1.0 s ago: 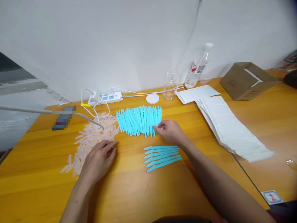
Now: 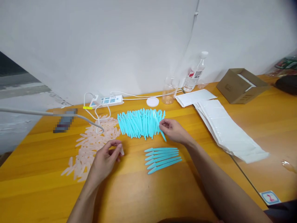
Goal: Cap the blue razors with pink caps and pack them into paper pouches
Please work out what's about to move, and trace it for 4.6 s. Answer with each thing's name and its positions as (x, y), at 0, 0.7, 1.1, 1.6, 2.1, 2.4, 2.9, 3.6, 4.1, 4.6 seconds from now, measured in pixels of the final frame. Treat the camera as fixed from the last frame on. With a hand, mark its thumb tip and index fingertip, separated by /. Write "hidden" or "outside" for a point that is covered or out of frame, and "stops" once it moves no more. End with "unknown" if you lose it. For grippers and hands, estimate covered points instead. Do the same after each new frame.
blue razor: (160, 129) (158, 141) (159, 144) (159, 144) (159, 144) (159, 144) (160, 145) (159, 145) (158, 147) (161, 148)
translucent pink cap: (122, 150) (138, 144) (134, 147) (139, 144) (143, 145) (142, 145) (148, 146) (148, 146) (148, 148) (149, 149)
left hand: (122, 146)/(122, 144) (137, 149)/(140, 146) (134, 144)/(133, 142) (137, 146)/(138, 142) (140, 148)/(144, 148) (140, 148)/(142, 152) (146, 146)/(149, 149) (148, 152)/(150, 145) (146, 152)/(148, 145) (110, 166)/(114, 161)
right hand: (159, 127)/(160, 129) (162, 142)/(164, 146) (162, 145)/(162, 148) (161, 143)/(165, 152) (161, 143)/(165, 151) (161, 143)/(165, 151) (159, 144)/(161, 151) (162, 150)/(160, 145) (162, 151)/(160, 147) (164, 121)/(167, 122)

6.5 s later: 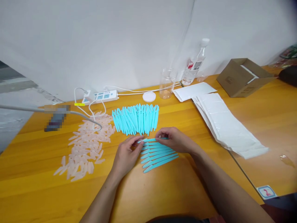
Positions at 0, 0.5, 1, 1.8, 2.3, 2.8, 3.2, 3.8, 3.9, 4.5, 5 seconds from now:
white paper pouch: (229, 124) (229, 124) (229, 124) (229, 124) (229, 124) (229, 124) (229, 124) (229, 124) (223, 118) (241, 164) (245, 149)
blue razor: (157, 117) (157, 117) (156, 118) (161, 127) (153, 138) (154, 142) (156, 140) stops
translucent pink cap: (142, 141) (145, 145) (145, 146) (145, 146) (145, 146) (145, 146) (145, 146) (145, 146) (145, 146) hidden hidden
translucent pink cap: hidden hidden (103, 155) (129, 144) (135, 139) (143, 143) (147, 141) (145, 145) (145, 145) hidden hidden
left hand: (143, 143)/(146, 139) (137, 149)/(142, 144) (104, 163)/(105, 160) (128, 143)/(129, 137) (134, 140)/(133, 137) (141, 142)/(139, 139) (143, 146)/(148, 143) (141, 155)/(144, 149) (140, 156)/(143, 149) (200, 157)/(191, 124) (203, 125)/(200, 136)
right hand: (157, 140)/(157, 143) (162, 141)/(161, 144) (157, 121)/(159, 125) (164, 132)/(164, 132) (157, 140)/(154, 141) (155, 143)/(151, 141) (159, 141)/(159, 145) (223, 143)/(223, 131) (228, 142)/(225, 136) (220, 122)/(222, 121) (199, 141)/(206, 100)

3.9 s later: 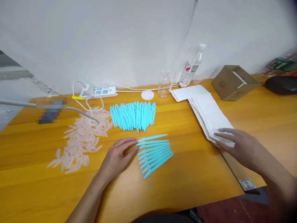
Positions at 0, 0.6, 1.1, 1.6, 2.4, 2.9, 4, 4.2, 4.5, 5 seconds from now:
white paper pouch: (213, 116) (232, 147) (236, 132) (238, 165) (169, 131) (174, 123) (182, 124) (183, 123) stops
blue razor: (154, 142) (154, 142) (154, 142) (154, 142) (154, 142) hidden (127, 128) (152, 132) hidden hidden
blue razor: (153, 137) (153, 137) (153, 137) (160, 135) (118, 130) hidden hidden hidden hidden hidden
translucent pink cap: (141, 144) hidden hidden hidden hidden hidden (144, 132) hidden hidden hidden
translucent pink cap: (142, 140) hidden hidden hidden (135, 137) hidden hidden hidden hidden hidden
left hand: (136, 149)/(139, 144) (191, 147)/(186, 120) (196, 118)/(193, 129) (158, 137)/(157, 141) (111, 128)/(91, 119) (150, 138)/(153, 133) (134, 132)/(121, 123) (154, 132)/(150, 127) (145, 137)/(145, 134) (151, 143)/(153, 142)
right hand: (217, 139)/(216, 135) (210, 116)/(212, 116) (192, 135)/(200, 97) (204, 159)/(196, 135) (160, 139)/(149, 123) (156, 137)/(151, 123) (164, 139)/(155, 121) (163, 139)/(155, 122) (165, 138)/(156, 123) (166, 136)/(159, 120)

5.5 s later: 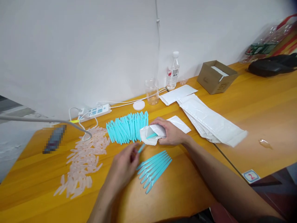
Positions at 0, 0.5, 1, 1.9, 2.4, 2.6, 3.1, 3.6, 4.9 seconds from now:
blue razor: (152, 159) (152, 159) (145, 156) hidden hidden hidden hidden hidden hidden
blue razor: (155, 165) (155, 165) (155, 165) (155, 165) (155, 165) (156, 163) (151, 162) (108, 157) hidden
blue razor: (155, 168) (155, 168) (155, 168) (155, 168) (155, 168) (155, 168) (155, 168) (155, 168) (110, 151)
left hand: (137, 156)/(139, 149) (144, 146)/(142, 137) (140, 161)/(142, 157) (143, 163)/(146, 163) (143, 150)/(138, 139) (151, 166)/(153, 163) (149, 163)/(151, 158) (108, 161)/(74, 151) (118, 154)/(117, 149)
right hand: (159, 140)/(150, 128) (158, 142)/(150, 130) (159, 141)/(151, 130) (157, 146)/(152, 133) (156, 148)/(150, 133) stops

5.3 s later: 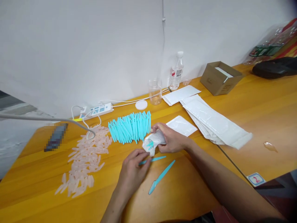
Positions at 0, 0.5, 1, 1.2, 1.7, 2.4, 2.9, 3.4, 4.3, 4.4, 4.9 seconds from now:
white paper pouch: (170, 132) (169, 135) (165, 138) (165, 137) (167, 138) (138, 146) (136, 154) (150, 158) (184, 90) (184, 90) (179, 93)
blue razor: (152, 160) (147, 161) (126, 156) (147, 151) hidden hidden hidden hidden hidden hidden hidden
blue razor: (162, 176) (162, 176) (162, 176) (162, 176) (149, 172) hidden hidden hidden hidden hidden hidden
left hand: (148, 158)/(150, 152) (144, 165)/(146, 164) (133, 156)/(130, 150) (143, 159)/(139, 151) (145, 178)/(145, 179) (151, 166)/(120, 140) (136, 161)/(129, 136) (131, 156)/(128, 145) (171, 91)/(172, 86) (171, 94)/(172, 89) (170, 121)/(173, 121)
right hand: (159, 147)/(153, 133) (164, 155)/(148, 136) (161, 154)/(146, 138) (161, 153)/(146, 138) (161, 157)/(146, 140) (142, 161)/(137, 122) (144, 165)/(143, 137) (162, 117)/(164, 111) (173, 104)/(173, 105) (174, 104)/(173, 106) (174, 106)/(173, 108)

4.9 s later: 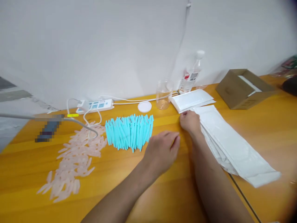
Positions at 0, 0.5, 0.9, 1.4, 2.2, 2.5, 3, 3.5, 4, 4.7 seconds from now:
blue razor: hidden (144, 136) (146, 135) (138, 177) (138, 171) (139, 171) (142, 172) (145, 172) stops
blue razor: hidden hidden hidden hidden hidden hidden hidden (142, 136) (140, 135) (142, 154)
translucent pink cap: hidden hidden hidden (87, 174) (118, 173) (116, 172) (132, 174) stops
left hand: (177, 137)/(181, 136) (102, 191)/(104, 193) (108, 188)/(110, 189) (86, 184)/(88, 173) (112, 175)/(115, 170) (111, 175)/(114, 170) (129, 179)/(132, 172) (92, 190)/(96, 179) (75, 194)/(79, 185) (73, 194)/(79, 182)
right hand: (183, 115)/(181, 117) (141, 138)/(145, 141) (144, 134)/(146, 137) (141, 180)/(140, 182) (142, 172)/(142, 172) (143, 170)/(143, 170) (145, 171)/(145, 174) (141, 134)/(143, 135) (141, 135)/(142, 139) (143, 159)/(140, 154)

